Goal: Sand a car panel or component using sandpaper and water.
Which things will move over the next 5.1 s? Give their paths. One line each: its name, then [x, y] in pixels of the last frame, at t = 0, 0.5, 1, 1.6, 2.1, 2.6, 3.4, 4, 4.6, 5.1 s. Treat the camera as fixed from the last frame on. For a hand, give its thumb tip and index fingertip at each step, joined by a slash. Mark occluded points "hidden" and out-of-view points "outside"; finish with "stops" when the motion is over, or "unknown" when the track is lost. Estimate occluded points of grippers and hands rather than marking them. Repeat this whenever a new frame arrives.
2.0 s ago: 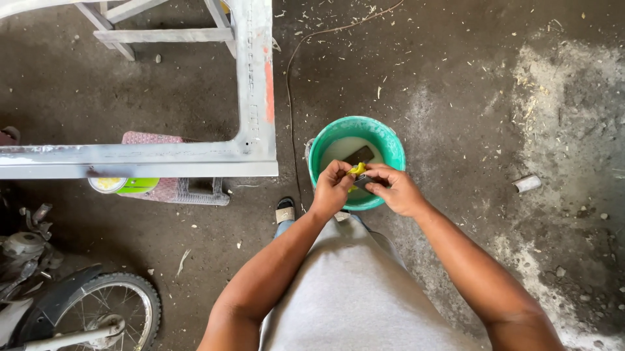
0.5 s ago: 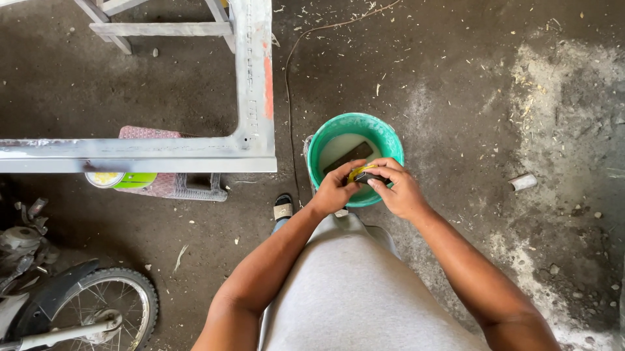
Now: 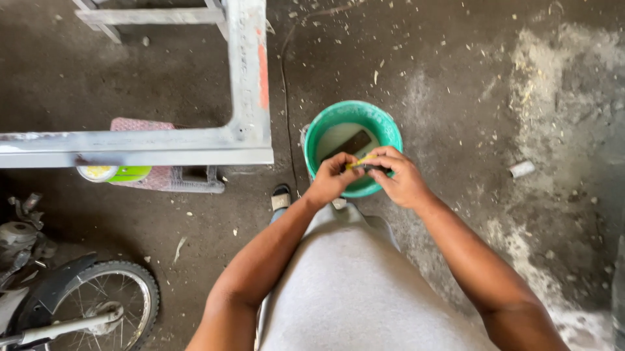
yellow and gray rag: [359, 163] [359, 158] [354, 156] [360, 152] [364, 154] [351, 151] [356, 147] [372, 137] [354, 134] [357, 134]
small dark sandpaper block: [372, 168] [370, 167] [364, 164] [373, 162] [384, 159] [373, 155] [356, 155] [332, 160] [326, 158] [324, 156]
left hand: [360, 171]/[360, 166] [350, 158]/[352, 161] [346, 152]/[347, 155] [349, 160]/[357, 150] [343, 169]/[339, 163] [336, 157]/[331, 143] [357, 166]/[353, 169] [332, 161]/[328, 164] [326, 159]/[325, 159] [325, 158]/[322, 159]
right hand: [372, 173]/[366, 164] [369, 173]/[362, 163] [368, 171]/[365, 160] [376, 168]/[372, 156] [388, 166]/[386, 154] [375, 160]/[374, 148] [366, 158]/[361, 150] [393, 145]/[391, 129] [345, 168]/[347, 144] [346, 157]/[350, 146]

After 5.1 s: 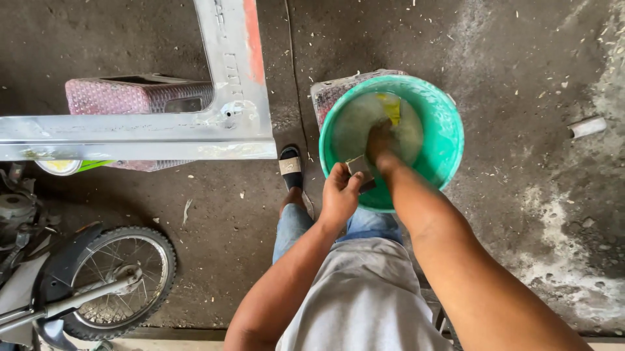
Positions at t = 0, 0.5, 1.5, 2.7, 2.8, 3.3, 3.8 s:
yellow and gray rag: [389, 110] [416, 175] [416, 157] [407, 177] [399, 177] [330, 156] [255, 144]
small dark sandpaper block: [359, 172] [357, 152] [399, 167] [379, 167] [376, 168] [313, 159] [195, 187]
left hand: [360, 174]/[356, 175] [360, 153]/[356, 151] [401, 163]/[395, 160] [381, 170]/[378, 169] [378, 171]/[375, 170] [314, 162]/[314, 161] [194, 188]/[196, 189]
right hand: [374, 139]/[378, 124] [433, 185]/[428, 165] [420, 155]/[416, 148] [402, 179]/[413, 163] [398, 176]/[410, 162] [334, 158]/[336, 139] [250, 165]/[260, 140]

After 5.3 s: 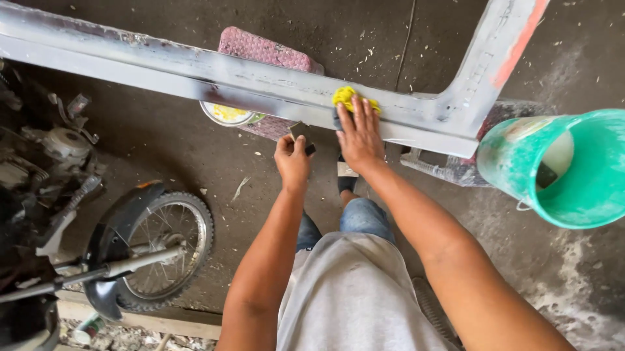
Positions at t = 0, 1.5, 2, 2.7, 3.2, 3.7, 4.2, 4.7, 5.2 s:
yellow and gray rag: [350, 103] [393, 120] [423, 116] [425, 118] [426, 117] [425, 115] [425, 115] [424, 117] [328, 104]
small dark sandpaper block: [301, 136] [272, 97] [346, 119] [334, 113] [332, 111] [323, 110] [311, 111] [326, 111] [287, 109]
left hand: [302, 137]/[300, 138] [272, 102]/[268, 89] [360, 148]/[356, 119] [350, 140]/[337, 109] [337, 146]/[337, 113] [334, 144]/[328, 112] [331, 148]/[331, 113] [326, 147]/[330, 111] [311, 145]/[293, 110]
right hand: [338, 133]/[342, 102] [394, 136]/[397, 120] [418, 133]/[430, 113] [420, 135]/[433, 114] [420, 135]/[433, 114] [419, 134]/[433, 114] [420, 135]/[433, 115] [416, 135]/[430, 115] [337, 126]/[335, 101]

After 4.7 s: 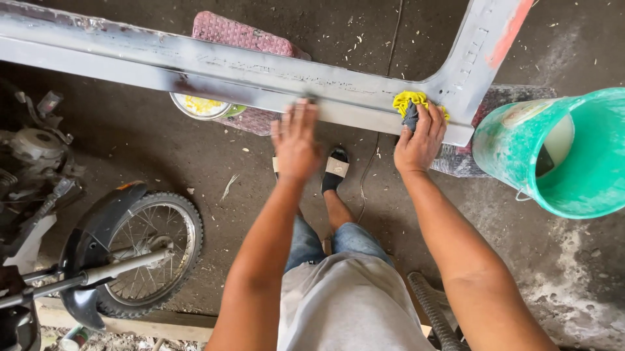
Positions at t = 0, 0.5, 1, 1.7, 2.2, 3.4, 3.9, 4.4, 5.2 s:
yellow and gray rag: [412, 107] [308, 96] [448, 114] [443, 115] [442, 117] [294, 89] [416, 109] [420, 110] [413, 114]
small dark sandpaper block: [307, 103] [263, 102] [398, 126] [347, 119] [371, 121] [252, 104] [256, 103] [267, 95] [365, 125]
left hand: [308, 143]/[311, 103] [292, 142]/[269, 103] [381, 162]/[403, 129] [350, 152]/[354, 118] [367, 153]/[380, 119] [283, 144]/[253, 107] [290, 142]/[262, 102] [295, 130]/[270, 94] [350, 159]/[373, 126]
right hand: [405, 127]/[419, 105] [320, 120]/[316, 92] [442, 131]/[459, 113] [441, 133]/[456, 115] [440, 134]/[454, 114] [297, 117]/[294, 85] [412, 131]/[427, 108] [415, 132]/[431, 111] [407, 133]/[424, 111]

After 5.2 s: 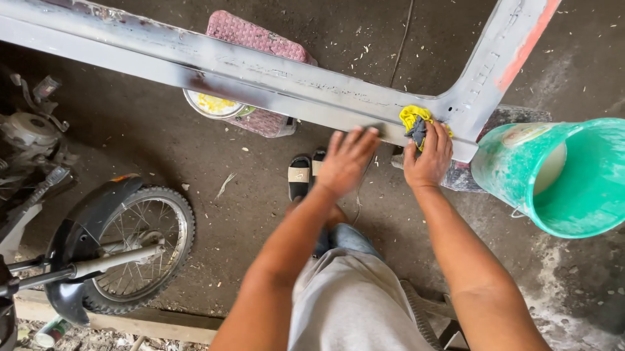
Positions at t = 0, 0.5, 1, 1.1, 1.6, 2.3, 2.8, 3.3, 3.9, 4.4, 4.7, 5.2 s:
yellow and gray rag: [418, 125] [420, 126] [377, 119] [358, 112] [232, 66] [201, 56] [199, 59] [196, 59] [199, 65] [199, 63] [189, 59] outside
small dark sandpaper block: [370, 132] [366, 129] [300, 109] [247, 87] [118, 58] [169, 67] [159, 71] [160, 72] [119, 56] [117, 57] [135, 63] hidden
left hand: [354, 163]/[378, 134] [346, 160]/[375, 134] [299, 152]/[307, 113] [268, 134]/[263, 92] [157, 86]/[124, 59] [181, 107]/[170, 67] [176, 104]/[160, 70] [176, 106]/[164, 73] [144, 80]/[120, 52] [136, 81]/[119, 54] [159, 92]/[139, 61] [169, 98]/[162, 77]
right hand: [410, 143]/[429, 123] [413, 144]/[430, 125] [372, 135]/[385, 117] [352, 128]/[364, 110] [231, 90]/[234, 62] [210, 80]/[205, 50] [207, 83]/[202, 52] [204, 84]/[199, 54] [206, 86]/[202, 56] [206, 88]/[201, 58] [194, 76]/[192, 51] outside

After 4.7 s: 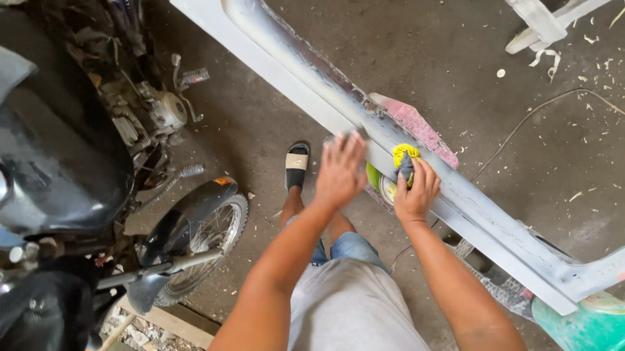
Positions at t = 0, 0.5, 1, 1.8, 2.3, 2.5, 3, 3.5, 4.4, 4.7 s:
yellow and gray rag: [406, 161] [274, 16] [238, 11] [351, 103] [401, 153] [424, 174] [413, 165] stops
small dark sandpaper block: [356, 137] hidden hidden [360, 143] [366, 145] [351, 125] [343, 112] [310, 87] [326, 106] [375, 160]
left hand: [363, 170]/[363, 140] [372, 183]/[375, 162] [362, 179]/[373, 154] [360, 176]/[371, 147] [362, 184]/[373, 154] [356, 163]/[354, 129] [352, 155]/[359, 122] [342, 126]/[330, 95] [349, 145]/[343, 116] [382, 198]/[380, 164]
right hand: [401, 175]/[416, 159] [280, 38]/[277, 2] [261, 27]/outside [370, 121]/[356, 103] [407, 175]/[409, 155] [425, 191]/[431, 173] [411, 182]/[419, 161] stops

